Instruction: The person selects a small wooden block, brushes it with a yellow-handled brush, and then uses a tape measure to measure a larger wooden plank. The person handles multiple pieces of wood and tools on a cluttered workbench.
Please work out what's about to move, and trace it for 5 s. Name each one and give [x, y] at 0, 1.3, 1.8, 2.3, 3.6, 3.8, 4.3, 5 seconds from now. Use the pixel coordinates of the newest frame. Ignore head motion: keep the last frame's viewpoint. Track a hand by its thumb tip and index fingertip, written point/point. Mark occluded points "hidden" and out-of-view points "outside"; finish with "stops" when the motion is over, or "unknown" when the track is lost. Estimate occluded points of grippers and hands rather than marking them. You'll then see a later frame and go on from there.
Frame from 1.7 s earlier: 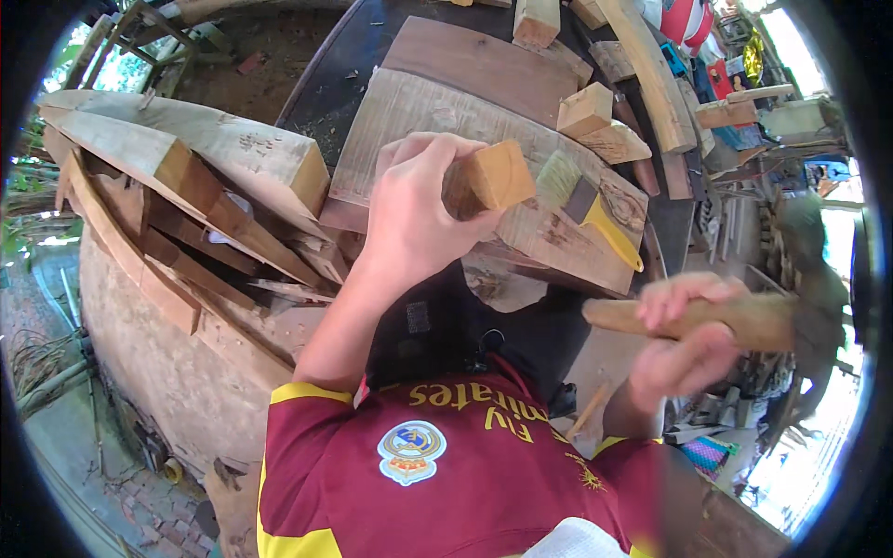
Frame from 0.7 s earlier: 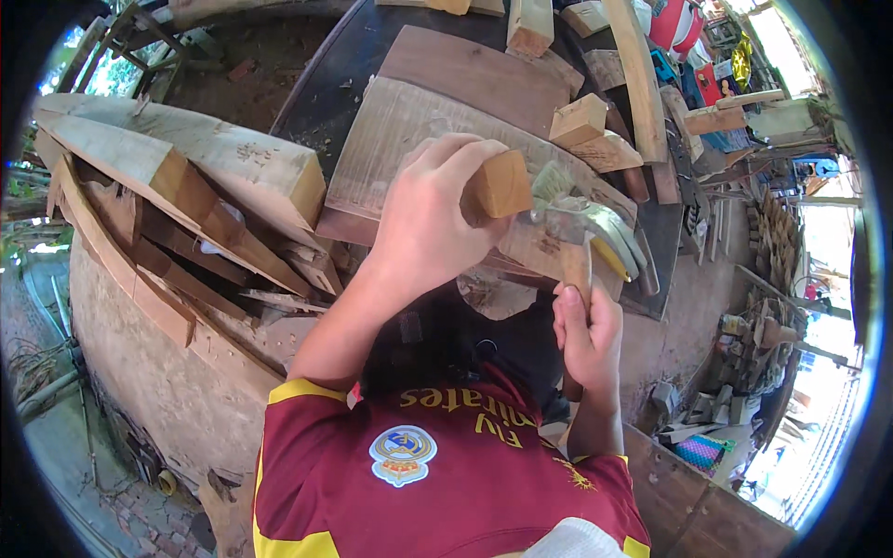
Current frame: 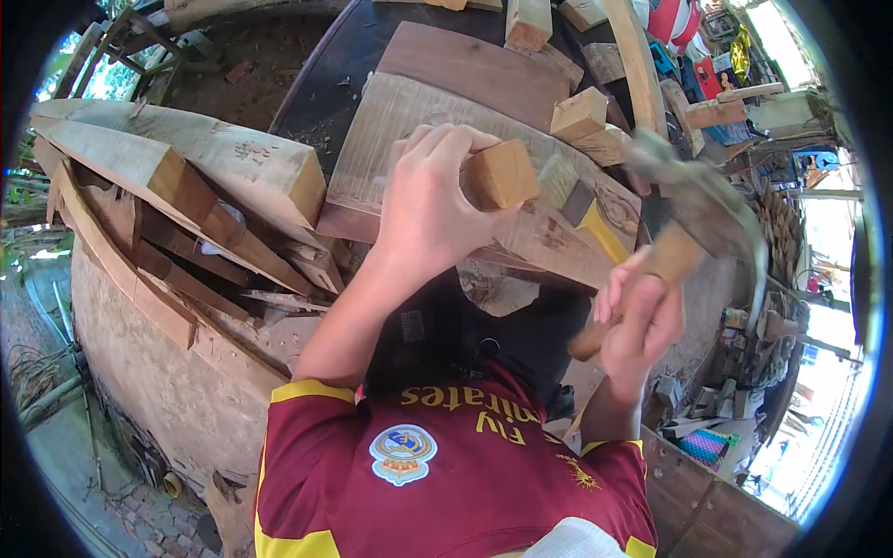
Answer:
small square wooden block with a nail: [500, 176] [491, 172] [461, 132] [479, 6] [475, 21] stops
claw hammer with wooden handle: [673, 254] [591, 218] [612, 265] [607, 256] [635, 278] stops
wooden model with base, marked post and stick: [716, 113] [716, 113] [716, 113] [716, 113] [726, 120] [775, 153] [764, 295] [648, 371]
left hand: [507, 197]/[492, 146] [484, 206]/[461, 154] [457, 158]/[425, 96] [477, 27]/outside [481, 128]/[446, 65] [482, 130]/[444, 69] [483, 127]/[462, 102] [520, 405]/[538, 296]
right hand: [648, 282]/[623, 269] [565, 255]/[558, 257] [577, 285]/[605, 261] [572, 276]/[598, 249] [702, 103]/[721, 115] [749, 136]/[769, 149] [759, 313]/[770, 293] [670, 331]/[634, 245]

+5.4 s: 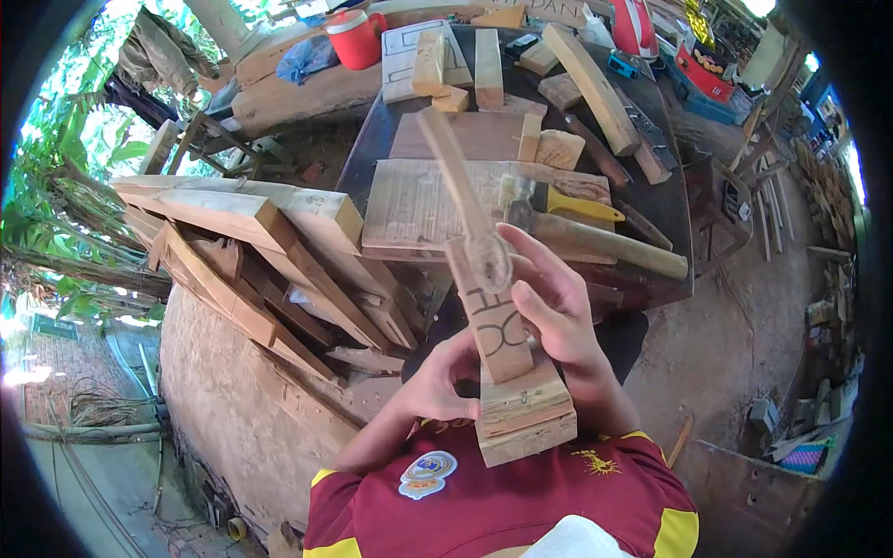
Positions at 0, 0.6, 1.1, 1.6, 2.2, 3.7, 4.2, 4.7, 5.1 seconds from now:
claw hammer with wooden handle: [586, 239] [586, 239] [563, 237] [605, 211] [433, 67] [506, 206] [513, 219] stops
wooden model with base, marked post and stick: [495, 318] [475, 315] [424, 289] [332, 243] [322, 227] [431, 214] [620, 246] [729, 95] [676, 78]
left hand: [493, 414]/[510, 329] [489, 349]/[493, 335] [428, 299]/[448, 300] [311, 252]/[364, 253] [296, 248]/[314, 230] [387, 273]/[430, 239] [566, 287]/[586, 264] [441, 187]/[448, 180] [454, 223]/[455, 227]
right hand: [517, 286]/[507, 228] [500, 297]/[512, 244] [606, 268]/[625, 244] [624, 254]/[628, 242] [480, 121]/[484, 156] [519, 224]/[541, 208] [598, 286]/[604, 243] [724, 93]/[739, 109] [664, 82]/[686, 100]

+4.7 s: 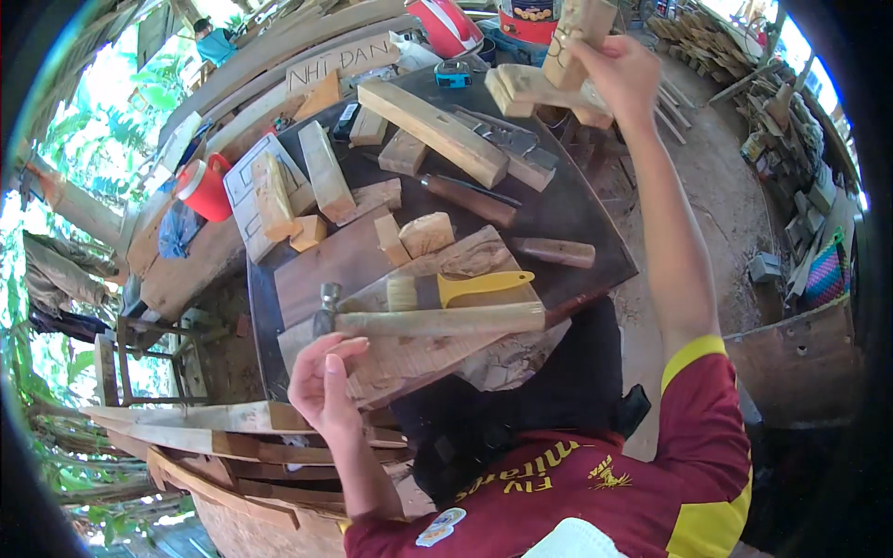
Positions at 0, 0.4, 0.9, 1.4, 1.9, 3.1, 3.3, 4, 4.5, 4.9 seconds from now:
claw hammer with wooden handle: [426, 322] [426, 322] [426, 322] [426, 322] [426, 322] [426, 322] [425, 322] [335, 212] [347, 234] [312, 276]
wooden model with base, marked post and stick: [572, 49] [509, 61] [493, 74] stops
blue and black tape measure: [452, 74] [452, 74] [451, 74] [469, 69] [434, 38] [569, 376] [584, 369] [612, 346] [603, 354] [599, 355]
left hand: [336, 357]/[340, 340] [370, 374]/[373, 376] [386, 373]/[386, 376] [407, 387]/[401, 385] [391, 365]/[387, 370] [448, 355]/[434, 322] [421, 341]/[416, 307] [315, 243]/[314, 214] [339, 240]/[337, 213] [400, 228]/[396, 205]
right hand: [565, 47]/[588, 50] [499, 69]/[530, 71] [445, 83]/[463, 72] [451, 77]/[474, 62] [418, 41]/[430, 22] [538, 426]/[588, 325] [556, 414]/[605, 323] [589, 383]/[635, 302] [573, 385]/[619, 308] [572, 380]/[613, 307]

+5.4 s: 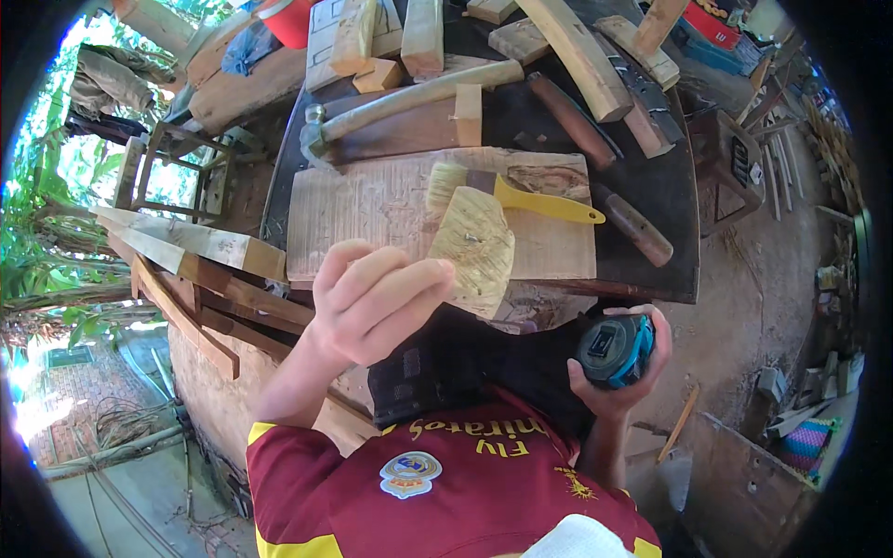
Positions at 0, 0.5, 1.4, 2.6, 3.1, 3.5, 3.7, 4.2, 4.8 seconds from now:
blue and black tape measure: [615, 350] [599, 350] [629, 350] [542, 389] [486, 315] [530, 344] [514, 347] [411, 340] [419, 319]
flat wood piece with curved edge: [472, 251] [506, 132] [561, 116] stops
wide pale wooden plank with a knot: [435, 216] [435, 216] [435, 216] [435, 216] [435, 216] [445, 214] [454, 220] stops
left hand: [425, 283]/[440, 275] [486, 141]/[482, 117] [498, 67]/[465, 38] [521, 359]/[542, 334] [411, 310]/[396, 267] [374, 208]/[311, 180] [375, 224]/[325, 192] [380, 338]/[387, 301] [389, 361]/[392, 308]
right hand: [572, 360]/[655, 312] [560, 356]/[641, 313] [594, 354]/[664, 321] [529, 423]/[600, 263] [470, 359]/[492, 239] [522, 401]/[533, 272] [497, 390]/[535, 300] [410, 382]/[405, 309] [408, 374]/[428, 266]

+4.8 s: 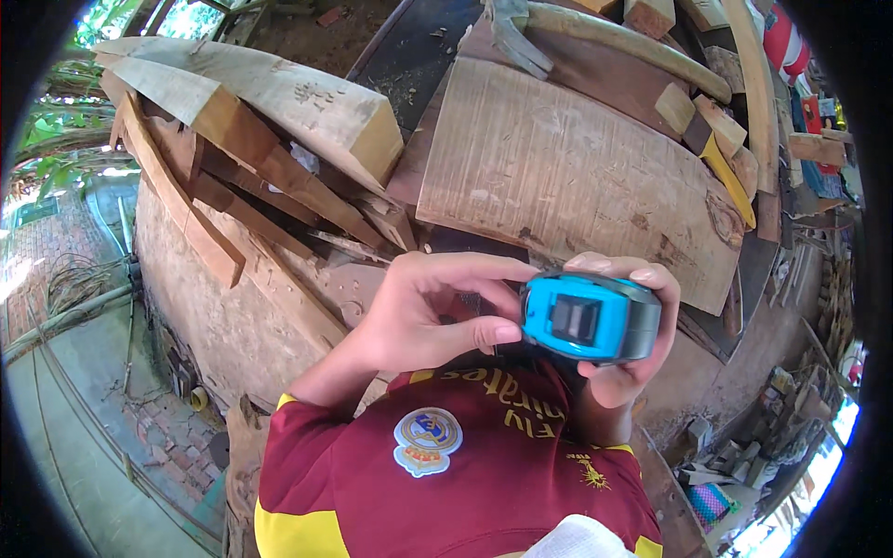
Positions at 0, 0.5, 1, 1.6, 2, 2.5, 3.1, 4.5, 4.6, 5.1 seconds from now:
blue and black tape measure: [589, 317] [588, 333] [686, 323] [745, 323] [776, 332] [755, 309] [758, 310] [752, 306] [750, 312] [739, 330]
left hand: [512, 341]/[529, 272] [499, 369]/[522, 239] [419, 226]/[418, 184] [352, 216]/[370, 172] [348, 196]/[363, 157] [344, 199]/[364, 152] [363, 215]/[382, 157] [385, 183]/[382, 151] [386, 180]/[383, 148] [393, 184]/[389, 152]
right hand: [570, 385]/[636, 270] [569, 375]/[641, 292] [669, 355]/[732, 295] [726, 346]/[773, 305] [753, 346]/[791, 319] [733, 324]/[772, 292] [725, 319]/[773, 287] [721, 300]/[771, 292] [728, 296]/[775, 289] [717, 309]/[748, 300]

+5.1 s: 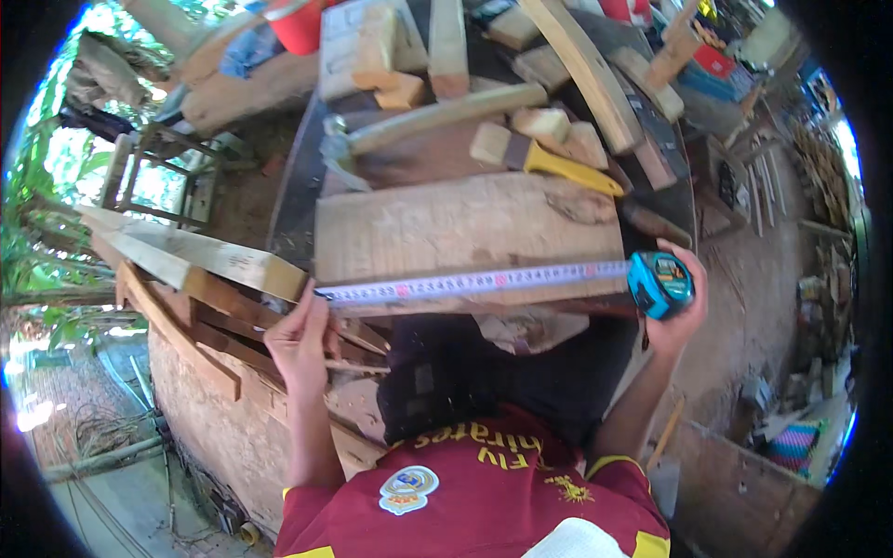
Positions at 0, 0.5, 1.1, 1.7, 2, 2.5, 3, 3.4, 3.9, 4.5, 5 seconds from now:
blue and black tape measure: [660, 283] [660, 269] [667, 306] [675, 285] [683, 273] [669, 267] [647, 309] [660, 290] [686, 259] [619, 339] [642, 268]
wide pale wooden plank with a knot: [470, 241] [470, 241] [470, 241] [470, 241] [470, 241] [470, 241] [478, 294] [466, 306] [455, 308] stops
left hand: [321, 300]/[315, 278] [329, 292]/[329, 271] [344, 318]/[336, 297] [339, 312]/[325, 293] [340, 282]/[331, 268] [352, 305]/[342, 295] [358, 321]/[345, 306] [347, 276]/[338, 263] [343, 273]/[331, 252] [556, 337]/[561, 310] [361, 264]/[370, 266]
right hand: [645, 279]/[672, 250] [639, 291]/[658, 233] [651, 320]/[674, 258] [668, 302]/[687, 240] [676, 290]/[695, 234] [667, 282]/[682, 228] [640, 329]/[664, 265] [655, 307]/[673, 247] [672, 290]/[700, 221] [621, 387]/[639, 284] [637, 291]/[666, 234]

